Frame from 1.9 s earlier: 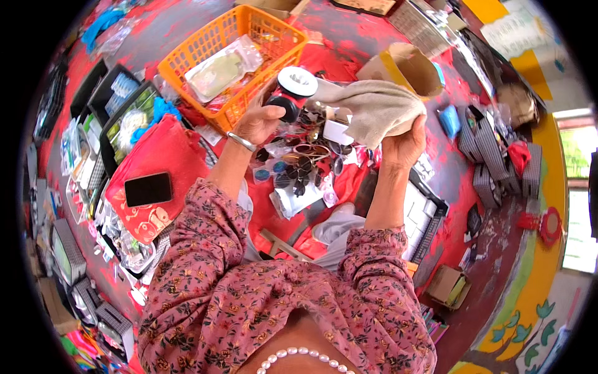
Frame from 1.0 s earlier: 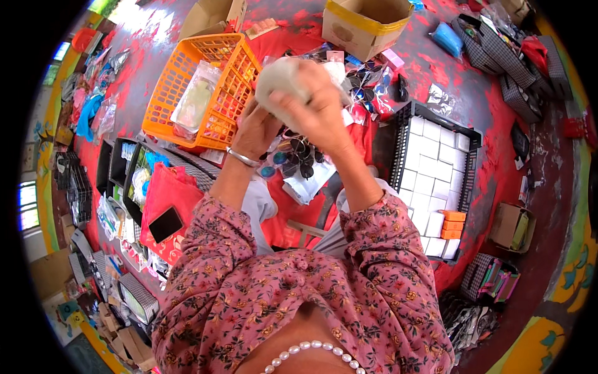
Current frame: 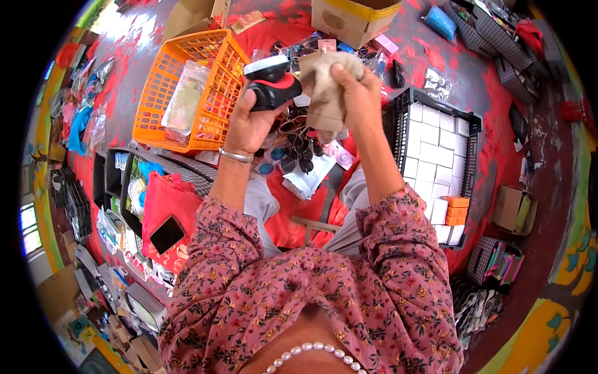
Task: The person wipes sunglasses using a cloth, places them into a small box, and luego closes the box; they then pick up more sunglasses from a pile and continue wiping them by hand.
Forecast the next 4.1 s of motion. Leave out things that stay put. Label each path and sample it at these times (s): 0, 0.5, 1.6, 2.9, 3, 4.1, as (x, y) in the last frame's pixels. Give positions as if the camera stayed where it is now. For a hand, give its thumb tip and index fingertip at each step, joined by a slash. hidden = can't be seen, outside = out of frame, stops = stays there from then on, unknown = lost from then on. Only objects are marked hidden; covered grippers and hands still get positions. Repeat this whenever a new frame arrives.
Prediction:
black and red phone holder with white suction cup: (273, 84) (288, 84) (274, 96) (256, 86) (256, 85) (262, 84)
beige cloth: (328, 90) (319, 78) (295, 83) (327, 101) (326, 101) (323, 106)
left hand: (249, 90)/(267, 66) (306, 97)/(258, 60) (294, 98)/(289, 85) (232, 84)/(252, 73) (233, 84)/(253, 73) (250, 88)/(260, 77)
right hand: (333, 67)/(330, 61) (290, 91)/(299, 67) (284, 98)/(295, 87) (337, 67)/(332, 62) (333, 68)/(328, 62) (310, 77)/(313, 78)

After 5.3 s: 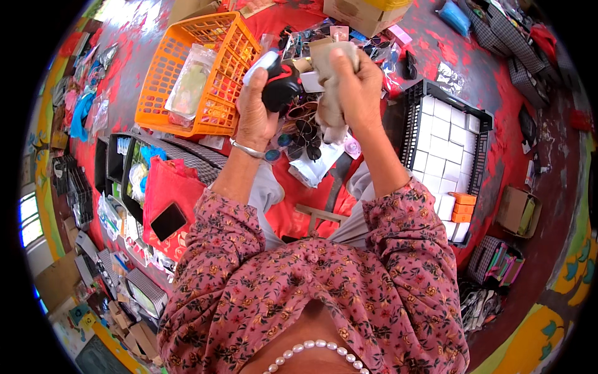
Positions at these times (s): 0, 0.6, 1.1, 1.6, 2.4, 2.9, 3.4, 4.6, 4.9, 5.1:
black and red phone holder with white suction cup: (277, 82) (268, 84) (266, 83) (262, 75) (260, 84) (258, 80) (272, 89) (278, 80) (284, 91) (284, 86)
beige cloth: (332, 84) (309, 80) (309, 91) (299, 82) (290, 90) (300, 95) (318, 103) (324, 90) (345, 92) (339, 91)
left hand: (262, 69)/(277, 59) (255, 65)/(264, 65) (240, 69)/(266, 65) (237, 72)/(278, 64) (228, 82)/(265, 66) (246, 85)/(271, 65) (275, 114)/(279, 60) (286, 98)/(281, 68) (273, 105)/(275, 71) (270, 100)/(270, 65)
right hand: (328, 58)/(324, 60) (305, 79)/(305, 71) (322, 76)/(326, 66) (281, 109)/(274, 100) (287, 112)/(280, 99) (296, 90)/(303, 73) (317, 61)/(303, 72) (310, 70)/(317, 69) (342, 52)/(340, 58) (318, 61)/(313, 68)

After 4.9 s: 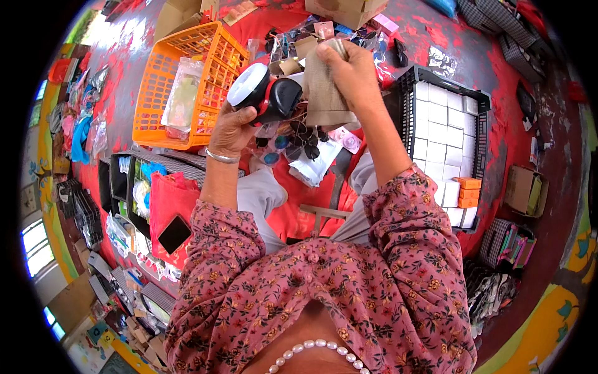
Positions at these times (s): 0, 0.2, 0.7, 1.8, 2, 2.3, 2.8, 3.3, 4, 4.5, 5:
black and red phone holder with white suction cup: (267, 95) (267, 91) (264, 79) (213, 92) (222, 89) (231, 86) (240, 76) (258, 82) (266, 79) (363, 12) (385, 14)
beige cloth: (326, 89) (316, 90) (317, 72) (353, 59) (376, 58) (417, 74) (421, 102) (405, 98) (412, 105) stops
left hand: (257, 112)/(257, 77) (254, 107)/(251, 71) (246, 90)/(248, 68) (187, 83)/(203, 74) (194, 82)/(208, 74) (204, 74)/(222, 69) (213, 67)/(228, 61) (228, 66)/(247, 60) (231, 64)/(259, 57) (281, 77)/(283, 79) (308, 78)/(301, 74)
right hand: (320, 48)/(320, 54) (296, 61)/(293, 68) (271, 101)/(291, 67) (389, 23)/(384, 25) (425, 20)/(421, 21) (451, 58)/(446, 60) (441, 102)/(446, 101) (409, 105)/(417, 103) (275, 101)/(280, 62) (370, 29)/(367, 26) (396, 30)/(389, 28)

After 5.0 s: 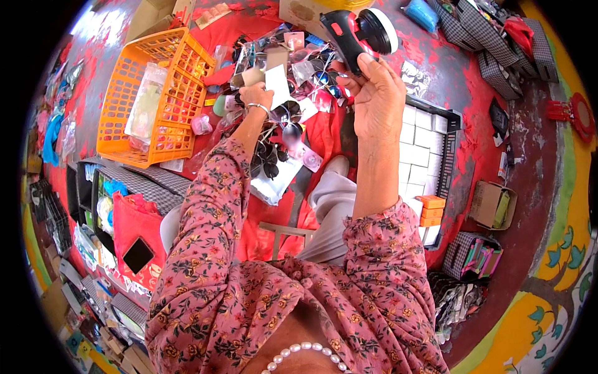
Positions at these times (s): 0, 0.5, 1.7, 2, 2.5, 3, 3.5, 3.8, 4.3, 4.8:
black and red phone holder with white suction cup: (357, 37) (277, 55) (266, 65) (255, 76) (298, 39) (256, 71) (222, 87) (218, 96) (219, 98) (235, 97)
small white cardboard box: (269, 84) (211, 91) (175, 110) (169, 125) (182, 117) (198, 110) (202, 109) (200, 113) (193, 119) (215, 113)
left hand: (273, 92)/(266, 88) (226, 110)/(224, 102) (153, 125)/(140, 96) (132, 142)/(166, 99) (167, 115)/(184, 100) (173, 110)/(194, 98) (173, 115)/(200, 88) (170, 118)/(204, 86) (175, 114)/(211, 84) (181, 112)/(212, 86)
right hand: (366, 57)/(360, 53) (294, 73)/(291, 65) (285, 87)/(271, 71) (274, 98)/(259, 80) (318, 64)/(287, 43) (280, 86)/(259, 80) (235, 105)/(237, 109) (226, 122)/(241, 120) (229, 124)/(263, 67) (238, 129)/(265, 77)

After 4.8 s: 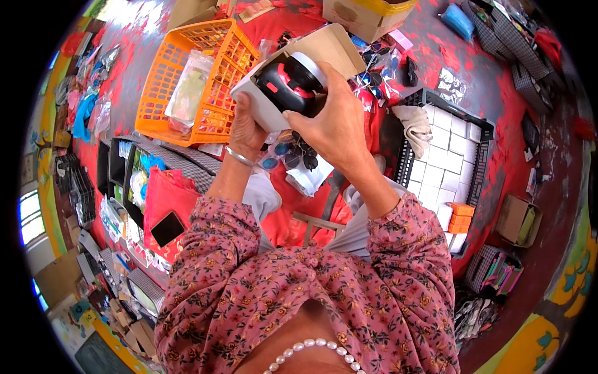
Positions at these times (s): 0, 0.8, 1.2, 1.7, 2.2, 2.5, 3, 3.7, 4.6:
black and red phone holder with white suction cup: (291, 84) (276, 98) (275, 95) (285, 87) (270, 94) (268, 95) (269, 95) (258, 84) (284, 82)
small white cardboard box: (278, 93) (265, 95) (265, 95) (271, 95) (267, 96) (267, 97) (270, 96) (264, 81) (289, 89)
left hand: (235, 94)/(263, 74) (222, 89)/(260, 73) (220, 91)/(261, 74) (222, 90)/(262, 73) (219, 95)/(261, 74) (217, 95)/(267, 76) (226, 90)/(274, 74) (219, 87)/(257, 70) (245, 76)/(282, 70)
right hand: (292, 113)/(319, 69) (301, 104)/(297, 82) (290, 104)/(296, 82) (297, 102)/(305, 85) (271, 122)/(303, 81) (272, 121)/(305, 75) (273, 121)/(297, 81) (316, 92)/(328, 53) (299, 93)/(315, 69)

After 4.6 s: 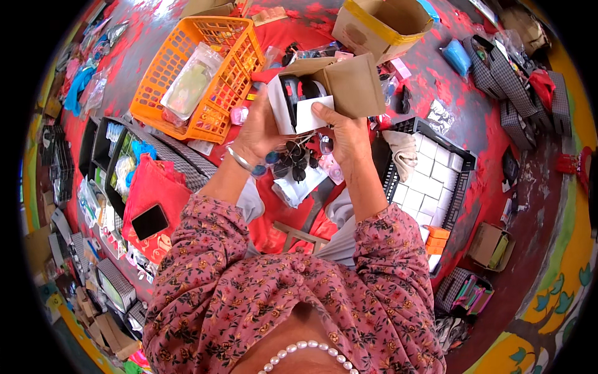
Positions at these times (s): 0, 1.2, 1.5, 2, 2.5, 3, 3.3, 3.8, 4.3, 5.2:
small white cardboard box: (303, 101) (288, 111) (293, 111) (300, 112) (305, 108) (285, 107) (283, 110) (283, 109) (281, 109) (279, 97)
left hand: (263, 80)/(297, 82) (288, 99)/(287, 91) (292, 102)/(293, 93) (295, 103)/(290, 95) (268, 98)/(299, 96) (259, 94)/(288, 84) (265, 96)/(290, 89) (268, 95)/(291, 88) (264, 96)/(289, 88) (244, 93)/(285, 82)
right hand: (314, 107)/(330, 87) (299, 110)/(296, 80) (306, 102)/(313, 72) (311, 107)/(314, 81) (315, 104)/(321, 81) (281, 133)/(291, 77) (296, 113)/(296, 78) (296, 110)/(291, 79) (294, 109)/(290, 80) (272, 132)/(294, 87)

